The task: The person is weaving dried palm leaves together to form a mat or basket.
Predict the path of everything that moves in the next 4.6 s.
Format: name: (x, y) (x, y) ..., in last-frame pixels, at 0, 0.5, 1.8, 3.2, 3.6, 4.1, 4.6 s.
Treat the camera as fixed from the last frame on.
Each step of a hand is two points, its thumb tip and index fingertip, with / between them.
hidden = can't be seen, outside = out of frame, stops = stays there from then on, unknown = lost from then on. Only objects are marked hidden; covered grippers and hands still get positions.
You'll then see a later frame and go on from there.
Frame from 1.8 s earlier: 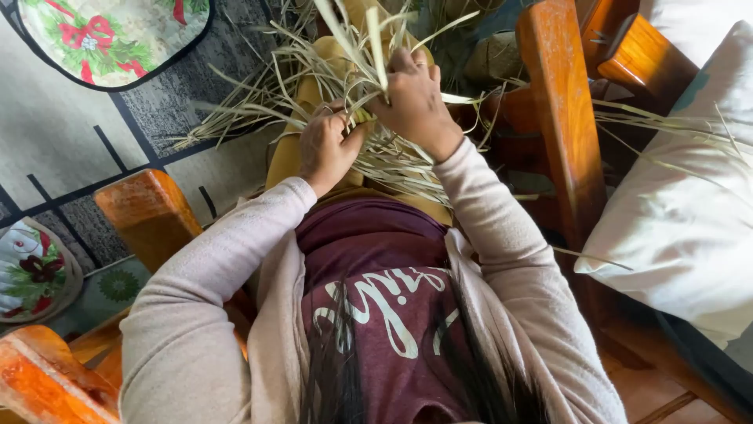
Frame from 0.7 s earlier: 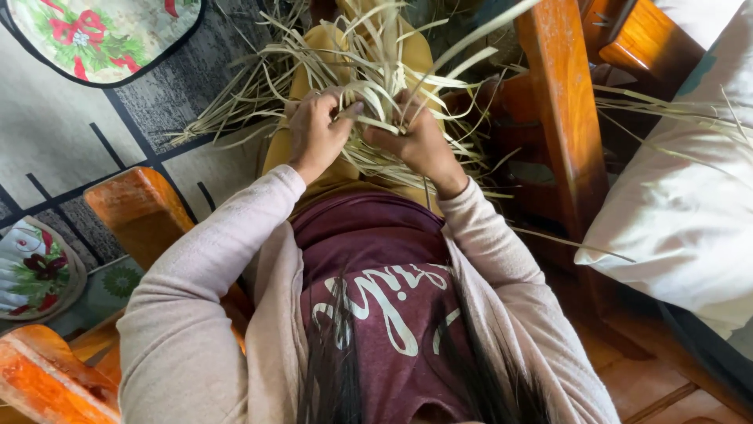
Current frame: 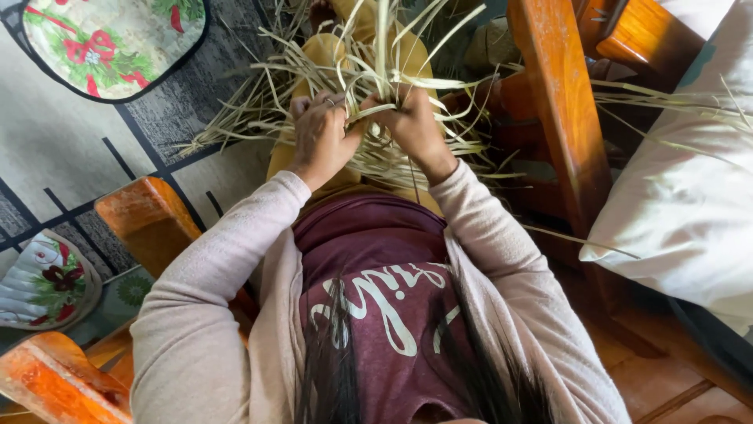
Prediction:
partly woven palm leaf mat: (369, 124) (367, 112) (344, 117) (325, 97) (345, 123) (328, 117) (353, 100)
long dried palm leaf strip: hidden hidden hidden hidden hidden (714, 139) (612, 94)
left hand: (374, 118)/(352, 126) (348, 66)/(352, 57) (309, 51)/(326, 67) (311, 103)/(286, 71) (412, 139)/(430, 136) (453, 144)/(469, 139) (454, 80)/(486, 83)
right hand: (363, 108)/(365, 110) (385, 154)/(384, 142) (366, 96)/(393, 5) (405, 185)/(435, 121) (609, 155)/(617, 144) (612, 60)/(606, 68) (474, 165)/(450, 152)

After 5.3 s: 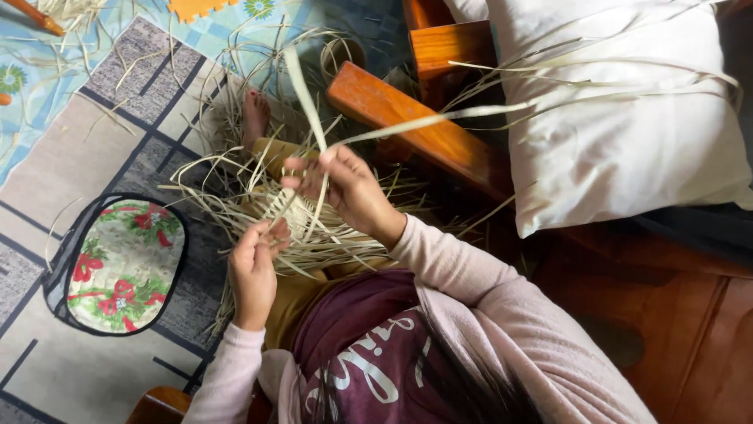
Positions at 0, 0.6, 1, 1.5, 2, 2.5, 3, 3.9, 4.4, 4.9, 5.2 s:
partly woven palm leaf mat: (294, 214) (294, 214) (294, 214) (294, 214) (294, 214) (294, 214) (294, 214) (286, 235) (288, 245) (295, 239) (296, 238)
long dried palm leaf strip: (324, 151) (292, 203) (307, 208) (292, 217) (260, 221) (210, 224) (237, 213) (264, 222) (268, 234) (276, 229) (278, 227)
left hand: (266, 240)/(277, 222) (236, 309)/(247, 304) (265, 305)/(283, 309) (227, 355)/(229, 347) (175, 381)/(172, 375) (229, 235)/(225, 236) (211, 279)/(204, 282) (257, 228)/(255, 233) (267, 238)/(257, 249) (272, 234)/(273, 235) (272, 229)/(270, 237)
right hand: (324, 153)/(326, 168) (327, 109)/(312, 109) (329, 107)/(315, 113) (339, 96)/(324, 99) (323, 90)/(324, 95) (233, 216)/(201, 219) (276, 158)/(264, 161) (269, 216)/(272, 208) (272, 230)/(277, 218) (279, 225)/(286, 215) (284, 221)/(282, 214)

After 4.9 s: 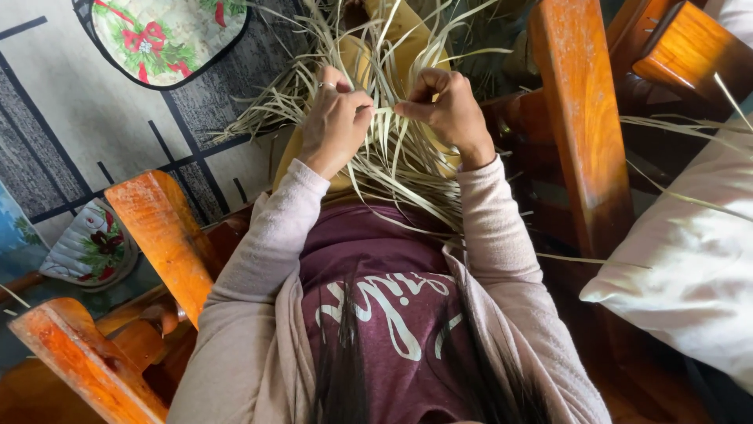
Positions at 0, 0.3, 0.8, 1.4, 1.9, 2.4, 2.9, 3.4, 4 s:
partly woven palm leaf mat: (381, 130) (386, 132) (388, 132) (388, 134) (386, 134) (397, 131) (390, 137) (392, 139) (396, 143)
left hand: (366, 108)/(368, 110) (384, 108)/(375, 114) (388, 114)/(382, 115) (389, 107)/(383, 110) (386, 103)/(381, 108) (384, 104)/(380, 110) (392, 111)/(390, 118) (400, 109)/(393, 117) (406, 124)/(403, 122)
right hand: (397, 111)/(419, 110) (404, 111)/(413, 104) (382, 96)/(404, 109) (394, 103)/(405, 105) (392, 134)/(400, 129) (464, 113)/(470, 111) (399, 131)/(405, 130) (411, 131)/(412, 134) (416, 124)/(413, 131)

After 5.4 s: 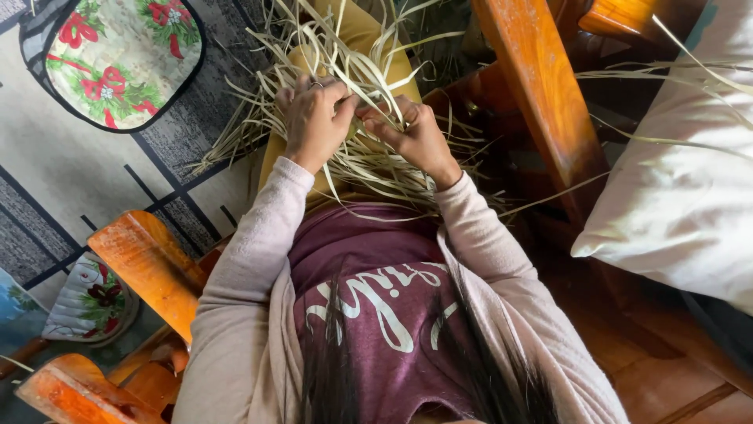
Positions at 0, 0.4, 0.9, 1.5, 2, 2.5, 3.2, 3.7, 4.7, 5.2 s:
partly woven palm leaf mat: (358, 132) (363, 133) (361, 131) (373, 127) (371, 123) (362, 127) (366, 131) (370, 129) stops
left hand: (355, 97)/(348, 100) (360, 95)/(352, 104) (357, 95)/(351, 101) (372, 112)/(365, 109) (369, 104)/(362, 109) (360, 91)/(356, 96) (367, 100)/(350, 101) (369, 105)/(364, 100) (372, 97)/(361, 103) (364, 93)/(356, 115)
right hand: (368, 129)/(364, 116) (374, 113)/(376, 115) (372, 118)/(370, 113) (378, 85)/(385, 93) (363, 82)/(365, 78) (367, 125)/(380, 128) (380, 111)/(380, 100) (378, 102)/(379, 96) (372, 101)/(376, 77) (382, 114)/(392, 105)

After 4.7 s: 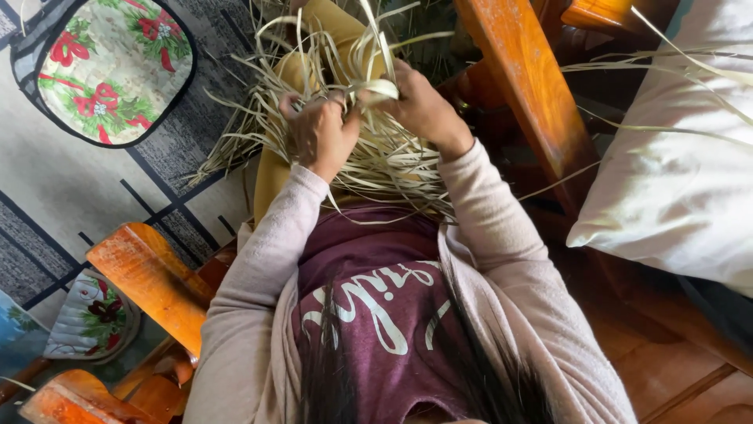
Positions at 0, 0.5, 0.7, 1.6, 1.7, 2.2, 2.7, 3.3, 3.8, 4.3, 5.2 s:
partly woven palm leaf mat: (365, 130) (364, 135) (369, 138) (368, 122) (368, 121) (369, 127) (365, 137) (360, 139) (368, 133) (370, 125) (353, 120)
left hand: (363, 100)/(354, 106) (355, 95)/(349, 118) (368, 102)/(358, 109) (362, 99)/(360, 115) (369, 104)/(361, 117) (367, 99)/(365, 95) (363, 99)/(359, 84) (359, 100)/(362, 105) (370, 79)/(364, 74) (378, 82)/(369, 96) (358, 59)/(363, 66)
right hand: (363, 103)/(366, 79) (372, 116)/(382, 107) (371, 122)/(383, 119) (378, 89)/(376, 77) (375, 83)/(384, 77) (385, 119)/(380, 110) (370, 123)/(379, 116) (372, 118)/(379, 103) (473, 97)/(495, 64) (499, 215)/(489, 219) (438, 165)/(444, 149)

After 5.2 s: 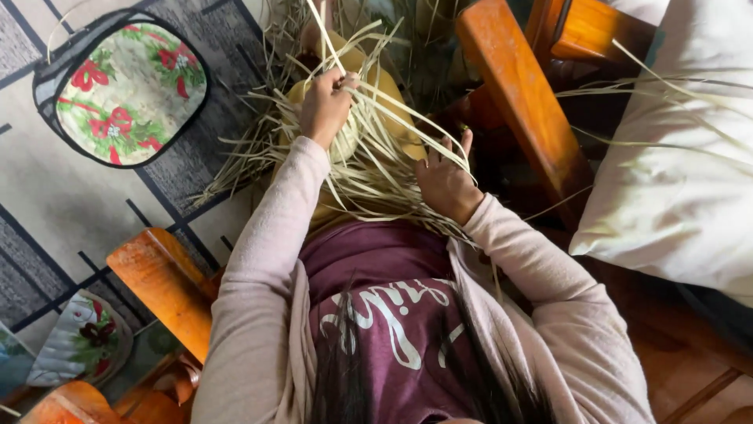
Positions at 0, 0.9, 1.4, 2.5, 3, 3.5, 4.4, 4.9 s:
partly woven palm leaf mat: (346, 132) (338, 140) (331, 145) (327, 140) (318, 139) (319, 145) (329, 139) (328, 144)
left hand: (352, 76)/(356, 82) (226, 50)/(236, 70) (294, 139)/(292, 145) (292, 156)/(284, 127) (293, 153)/(284, 128) (299, 154)/(292, 131) (305, 155)/(300, 142) (312, 151)/(308, 153)
right hand: (426, 175)/(430, 160) (403, 190)/(397, 153) (407, 187)/(395, 153) (314, 177)/(308, 176) (305, 173)/(307, 171) (311, 127)/(305, 132) (309, 165)/(301, 154) (318, 154)/(320, 151)

